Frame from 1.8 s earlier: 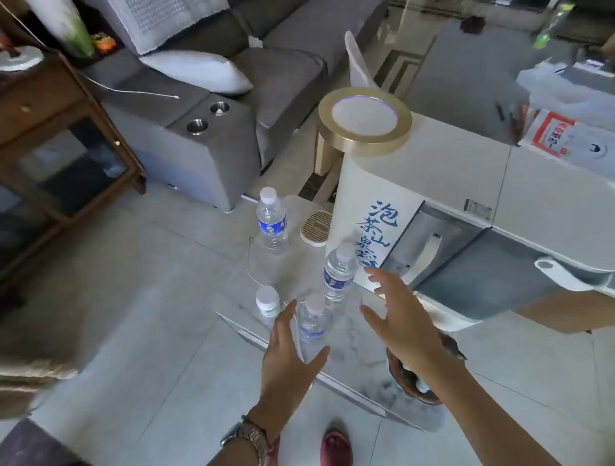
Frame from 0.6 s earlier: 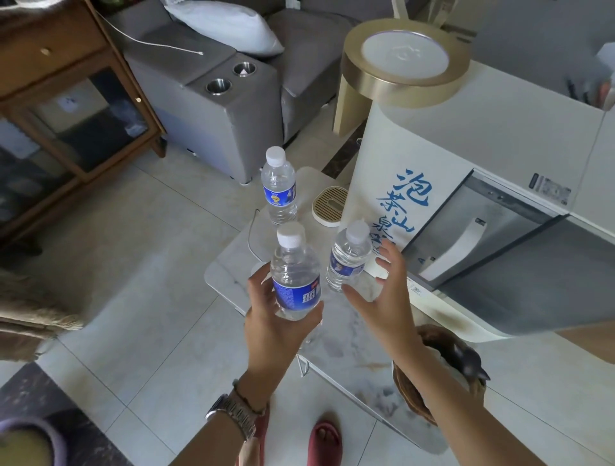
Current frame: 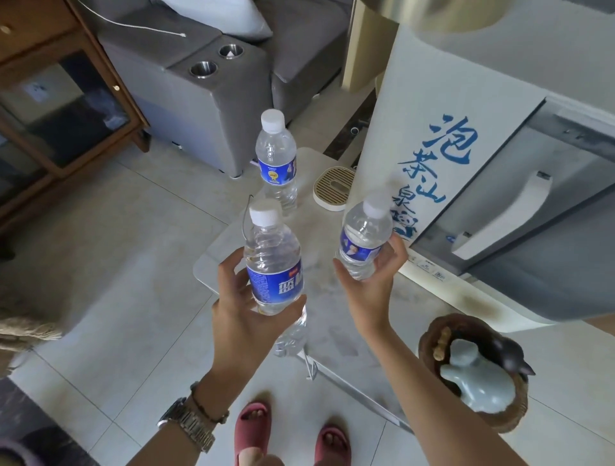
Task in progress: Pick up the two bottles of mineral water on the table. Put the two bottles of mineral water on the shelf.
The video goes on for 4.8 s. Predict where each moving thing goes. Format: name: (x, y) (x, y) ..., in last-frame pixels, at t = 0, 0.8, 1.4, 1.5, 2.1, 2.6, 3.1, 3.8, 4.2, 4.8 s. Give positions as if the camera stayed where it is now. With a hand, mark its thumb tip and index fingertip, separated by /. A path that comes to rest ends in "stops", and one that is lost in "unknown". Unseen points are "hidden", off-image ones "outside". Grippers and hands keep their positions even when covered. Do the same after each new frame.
clear water bottle with blue label: (277, 283) (145, 127) hidden hidden hidden hidden hidden hidden hidden hidden
clear water bottle with blue label: (363, 240) (363, 40) hidden hidden hidden hidden hidden hidden hidden hidden
left hand: (310, 304)/(256, 249) (231, 175)/(74, 32) unknown
right hand: (337, 262)/(386, 233) (303, 116)/outside unknown

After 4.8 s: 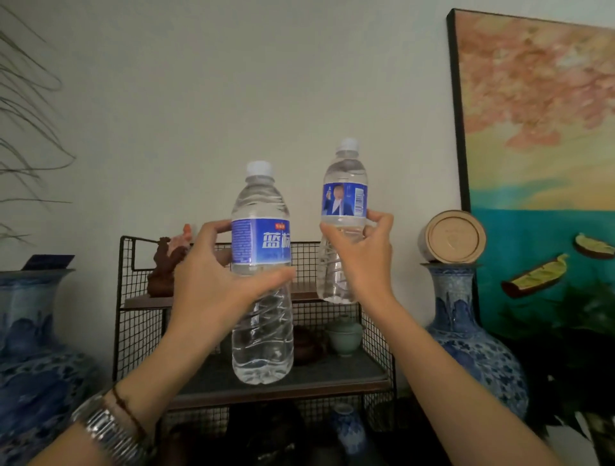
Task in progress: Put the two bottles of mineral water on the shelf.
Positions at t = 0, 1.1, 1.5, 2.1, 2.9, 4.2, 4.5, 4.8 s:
clear water bottle with blue label: (261, 274) (269, 266) (280, 229) (288, 213) (297, 226) stops
left hand: (297, 273)/(242, 218) (300, 265)/(254, 220) (310, 227)/(267, 190) (311, 208)/(273, 182) (320, 224)/(283, 197) (296, 273)/(294, 230) stops
right hand: (323, 226)/(359, 212) (315, 232)/(351, 212) (325, 242)/(363, 206) (343, 258)/(365, 221) (343, 260)/(363, 224) (331, 265)/(335, 228) (335, 267)/(338, 231) (345, 263)/(340, 234)

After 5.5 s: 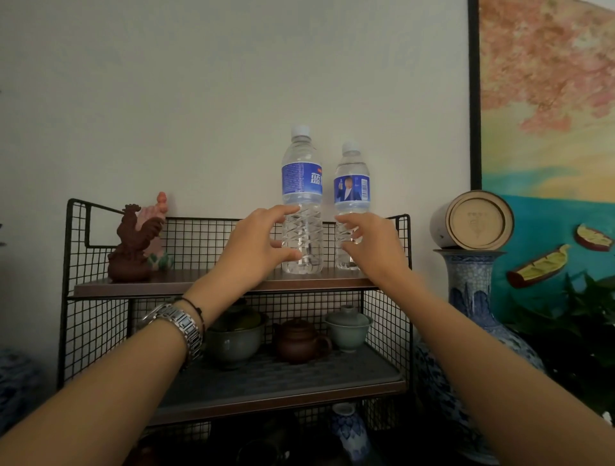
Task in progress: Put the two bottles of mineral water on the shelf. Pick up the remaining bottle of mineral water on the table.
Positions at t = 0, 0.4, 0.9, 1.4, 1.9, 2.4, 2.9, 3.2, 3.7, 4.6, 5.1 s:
clear water bottle with blue label: (302, 202) (302, 201) (307, 202) (319, 207) (322, 206) stops
left hand: (304, 254)/(300, 203) (303, 256)/(299, 204) (309, 257)/(304, 209) (320, 253)/(319, 211) (326, 247)/(317, 222) (373, 265)/(355, 243) unknown
right hand: (344, 242)/(339, 215) (340, 251)/(340, 218) (357, 238)/(353, 206) (374, 248)/(371, 218) (382, 254)/(380, 229) (556, 271)/(556, 244) unknown

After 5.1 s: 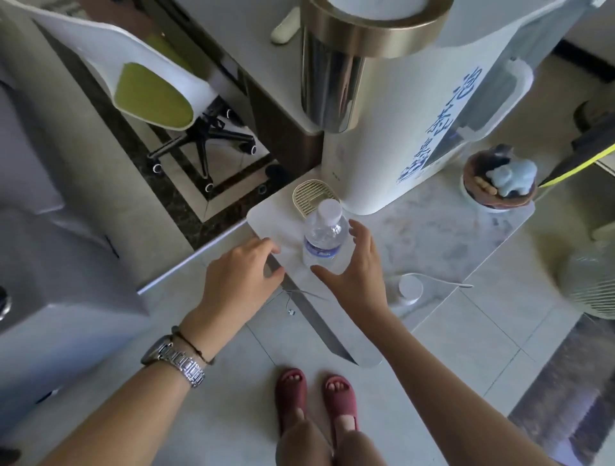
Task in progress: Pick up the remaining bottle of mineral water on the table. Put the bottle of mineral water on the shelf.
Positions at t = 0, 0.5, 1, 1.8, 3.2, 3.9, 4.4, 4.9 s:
clear water bottle with blue label: (325, 238) (324, 232) (279, 159) hidden hidden hidden hidden hidden
left hand: (285, 267)/(278, 253) (270, 277)/(262, 263) (210, 250)/(192, 224) unknown
right hand: (312, 268)/(346, 225) (306, 254)/(329, 222) (253, 202)/(299, 127) unknown

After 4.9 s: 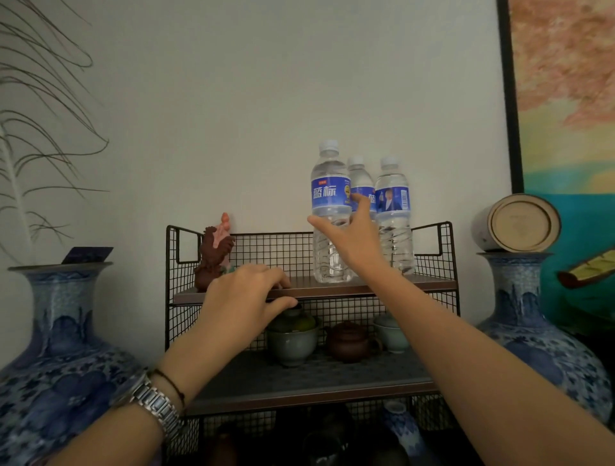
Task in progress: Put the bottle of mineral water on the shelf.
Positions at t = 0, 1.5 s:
right hand: (309, 215)/(344, 195) (324, 264)/(322, 223)

